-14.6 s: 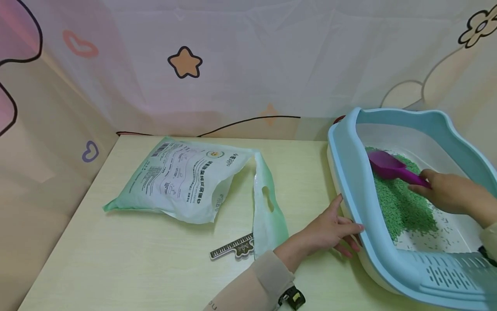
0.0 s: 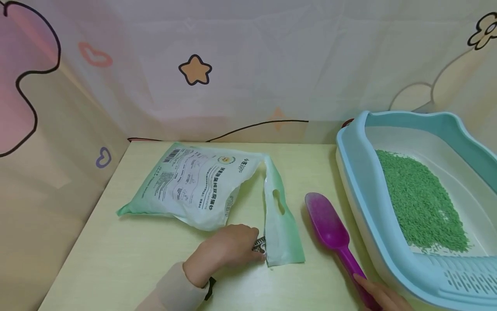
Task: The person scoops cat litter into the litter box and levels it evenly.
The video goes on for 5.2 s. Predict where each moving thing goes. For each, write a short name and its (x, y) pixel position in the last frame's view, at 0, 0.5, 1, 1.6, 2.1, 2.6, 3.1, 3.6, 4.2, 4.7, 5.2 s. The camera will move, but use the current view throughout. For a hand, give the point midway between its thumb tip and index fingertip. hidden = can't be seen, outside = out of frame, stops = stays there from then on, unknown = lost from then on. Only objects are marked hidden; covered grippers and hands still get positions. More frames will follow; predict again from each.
black and white bag clip: (259, 245) (259, 245) (259, 245) (256, 248) (255, 246) (257, 240) (255, 229) (260, 217) (273, 210) (293, 212) (311, 206)
right hand: (345, 280) (345, 280) (341, 275) (339, 282) (301, 272) (272, 264) (257, 244) (261, 229) (270, 217) (295, 208) (312, 201)

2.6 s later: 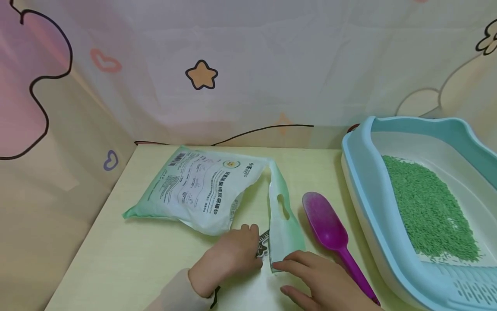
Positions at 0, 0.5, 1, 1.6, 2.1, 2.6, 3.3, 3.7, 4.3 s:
black and white bag clip: (262, 244) (260, 234) (265, 223) (275, 215) (296, 217) (312, 211) (317, 205) (327, 199) (321, 201)
left hand: (257, 245) (254, 247) (260, 237) (274, 223) (282, 230) (297, 253) (301, 249) (278, 231) (240, 204)
right hand: (277, 270) (261, 248) (265, 234) (275, 221) (300, 213) (317, 206) (325, 202) (330, 196) (325, 199)

